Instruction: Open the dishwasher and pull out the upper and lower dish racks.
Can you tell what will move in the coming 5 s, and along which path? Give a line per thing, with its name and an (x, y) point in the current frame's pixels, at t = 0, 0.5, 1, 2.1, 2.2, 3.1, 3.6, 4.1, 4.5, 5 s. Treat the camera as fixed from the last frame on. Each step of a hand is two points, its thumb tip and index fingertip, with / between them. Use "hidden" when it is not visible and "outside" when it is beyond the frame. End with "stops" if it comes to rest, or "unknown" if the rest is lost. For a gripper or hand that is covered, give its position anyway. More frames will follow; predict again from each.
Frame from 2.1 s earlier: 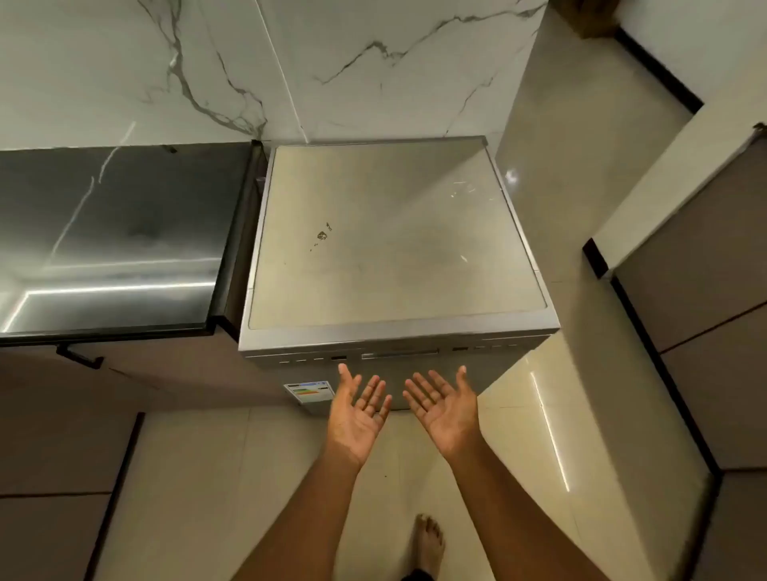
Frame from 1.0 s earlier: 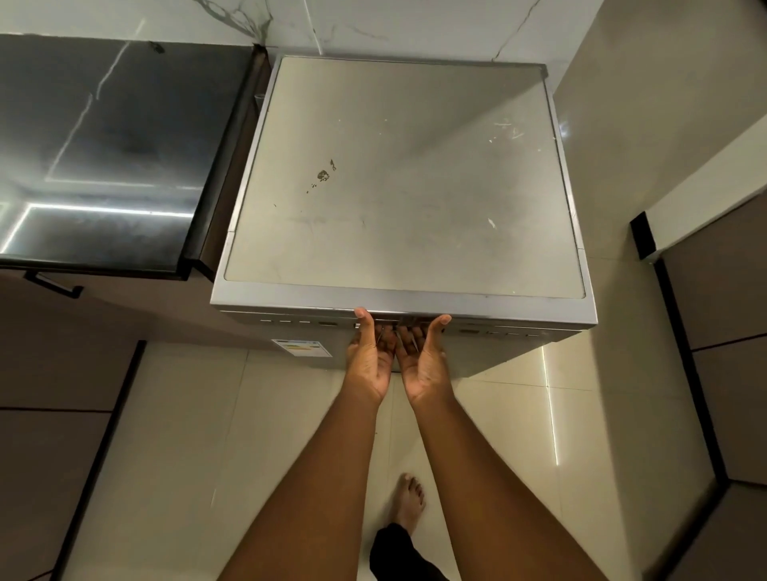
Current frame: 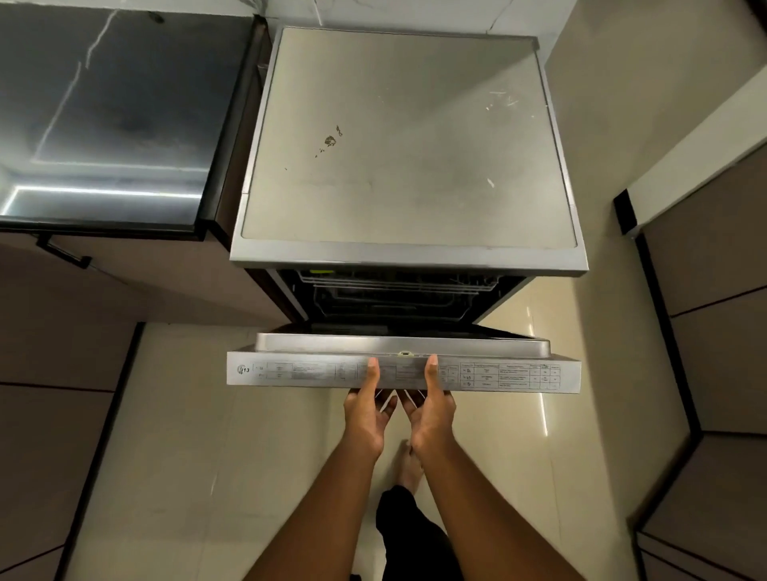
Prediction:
silver dishwasher door: (403, 353) (390, 391) (389, 419) (385, 439) (384, 436) (385, 423) stops
left hand: (381, 365)/(381, 376) (305, 412)/(302, 423) (325, 482)/(318, 487) (334, 548)/(337, 551) (335, 546)/(338, 550) (334, 541)/(336, 554) outside outside outside (341, 508)/(333, 471)
right hand: (427, 364)/(426, 368) (409, 412)/(413, 423) (405, 487)/(423, 493) (401, 549)/(406, 546) (402, 548)/(408, 547) (399, 540)/(404, 549) outside outside outside (409, 505)/(423, 476)

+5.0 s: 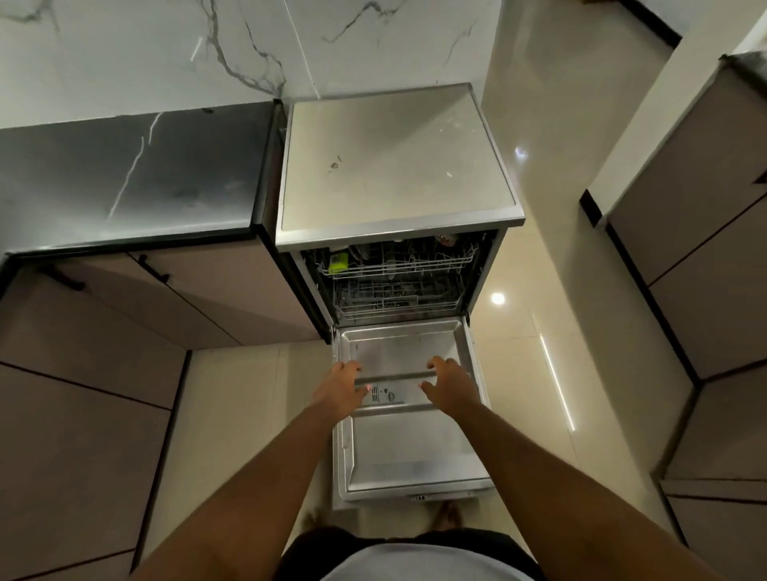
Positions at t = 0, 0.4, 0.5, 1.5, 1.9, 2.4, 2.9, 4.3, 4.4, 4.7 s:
lower wire dish rack: (395, 296) (395, 296) (395, 296) (395, 296) (399, 298) (400, 305) (402, 336) (407, 400) stops
left hand: (370, 386)/(362, 369) (362, 330)/(360, 317) (357, 318)/(356, 307) (387, 323)/(381, 303) (396, 319)/(387, 295) (402, 357)/(390, 328) (406, 409)/(395, 378) (381, 376)/(381, 361) (379, 359)/(378, 343) (385, 315)/(382, 296)
right hand: (419, 383)/(427, 367) (405, 340)/(415, 329) (397, 330)/(408, 317) (397, 326)/(406, 302) (405, 322)/(407, 293) (410, 356)/(412, 324) (419, 409)/(419, 375) (412, 383)/(415, 362) (402, 359)/(406, 337) (388, 314)/(395, 290)

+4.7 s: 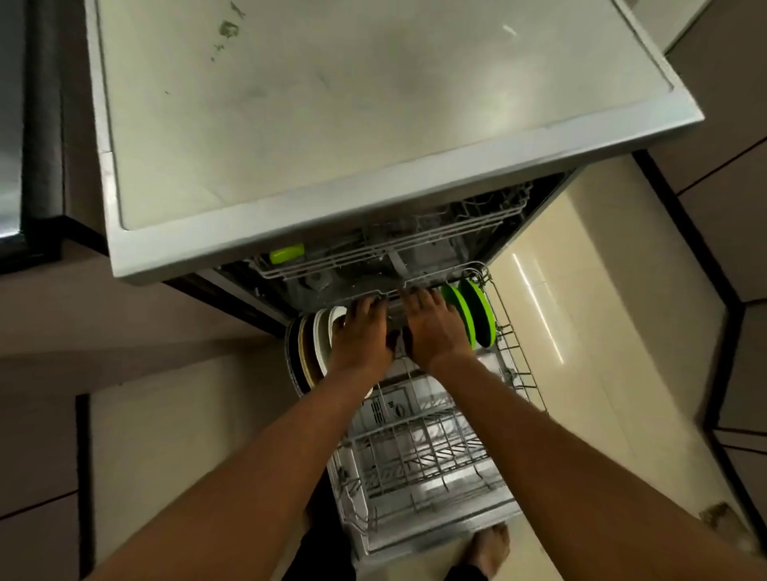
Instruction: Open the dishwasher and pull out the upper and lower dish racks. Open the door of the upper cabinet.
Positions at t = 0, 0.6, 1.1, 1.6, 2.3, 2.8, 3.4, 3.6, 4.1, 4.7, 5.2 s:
upper wire dish rack: (389, 234) (384, 240) (403, 252) (421, 292) (438, 318) (447, 363) (458, 393) (454, 397) (441, 419) stops
left hand: (396, 336)/(383, 300) (363, 289)/(346, 247) (390, 373)/(373, 330) (420, 441)/(401, 393) (415, 482)/(405, 442) (441, 554)/(427, 507) outside/(446, 578) outside/(443, 567) outside outside unknown
right hand: (401, 333)/(404, 286) (394, 289)/(391, 226) (433, 362)/(420, 308) (461, 435)/(452, 371) (484, 455)/(453, 420) (502, 501)/(478, 481) (514, 563)/(490, 539) (523, 562)/(491, 535) outside/(498, 561) outside unknown

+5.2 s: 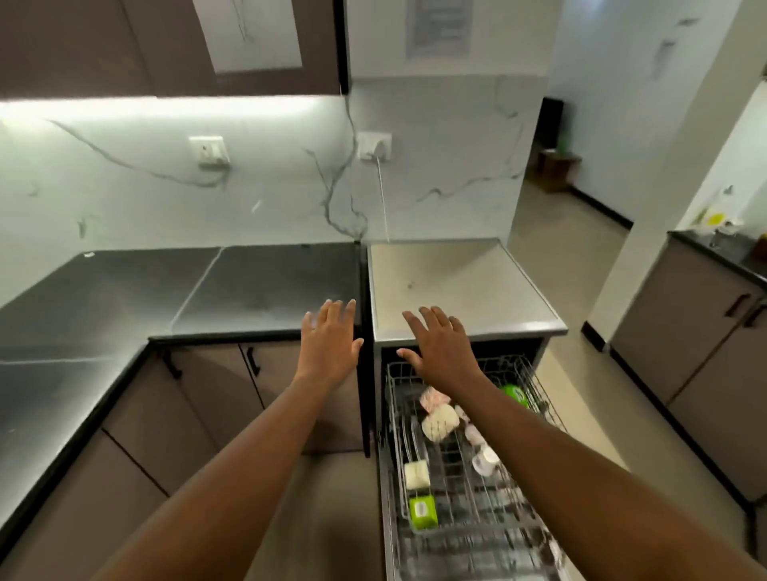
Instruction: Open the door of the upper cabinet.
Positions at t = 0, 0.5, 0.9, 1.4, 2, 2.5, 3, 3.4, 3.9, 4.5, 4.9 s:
brown cabinet door with drawing: (240, 48) (240, 48) (240, 48) (240, 48) (240, 48) (240, 48) outside outside outside outside outside
left hand: (362, 339)/(349, 299) (299, 233)/(279, 195) (235, 184)/(208, 144) (144, 123)/(116, 85) (156, 102)/(131, 78) (163, 96)/(150, 83) (159, 92)/(169, 95) (125, 64)/(138, 68) (115, 64)/(122, 65) (201, 76)/(198, 69) (300, 91)/(293, 70)
right hand: (401, 351)/(410, 313) (364, 230)/(372, 189) (301, 169)/(308, 125) (207, 105)/(214, 65) (201, 97)/(198, 62) (202, 97)/(175, 63) (187, 94)/(165, 61) (181, 101)/(150, 62) (187, 119)/(162, 76) (214, 77)/(229, 58) (319, 87)/(305, 78)

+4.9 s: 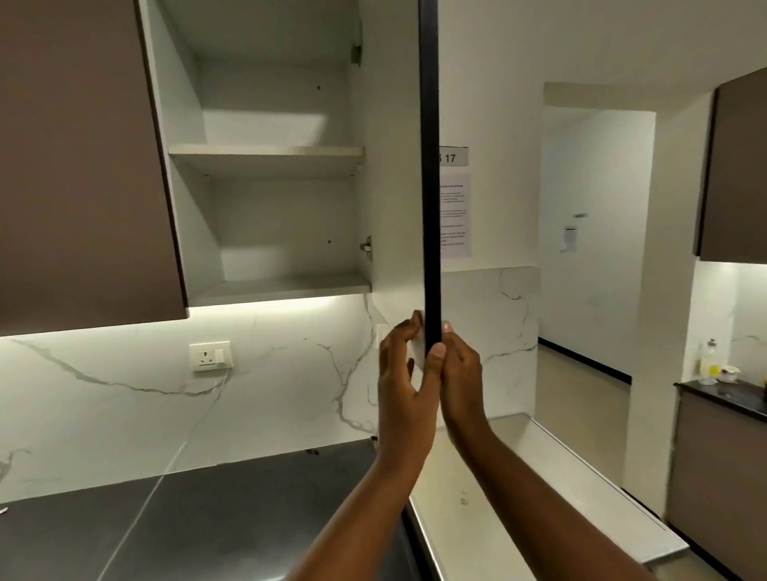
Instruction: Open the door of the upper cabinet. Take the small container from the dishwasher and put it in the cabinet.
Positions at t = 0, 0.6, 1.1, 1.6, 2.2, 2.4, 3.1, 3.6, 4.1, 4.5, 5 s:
brown cabinet door with drawing: (401, 162) (451, 170) (464, 156) (430, 304) stops
left hand: (439, 346)/(419, 319) (516, 345)/(485, 307) (503, 370)/(490, 325) (419, 396)/(389, 354) outside outside outside outside outside outside outside
right hand: (442, 332)/(419, 321) (514, 333)/(486, 344) (537, 341)/(503, 338) (459, 372)/(471, 360) outside outside outside outside outside outside outside

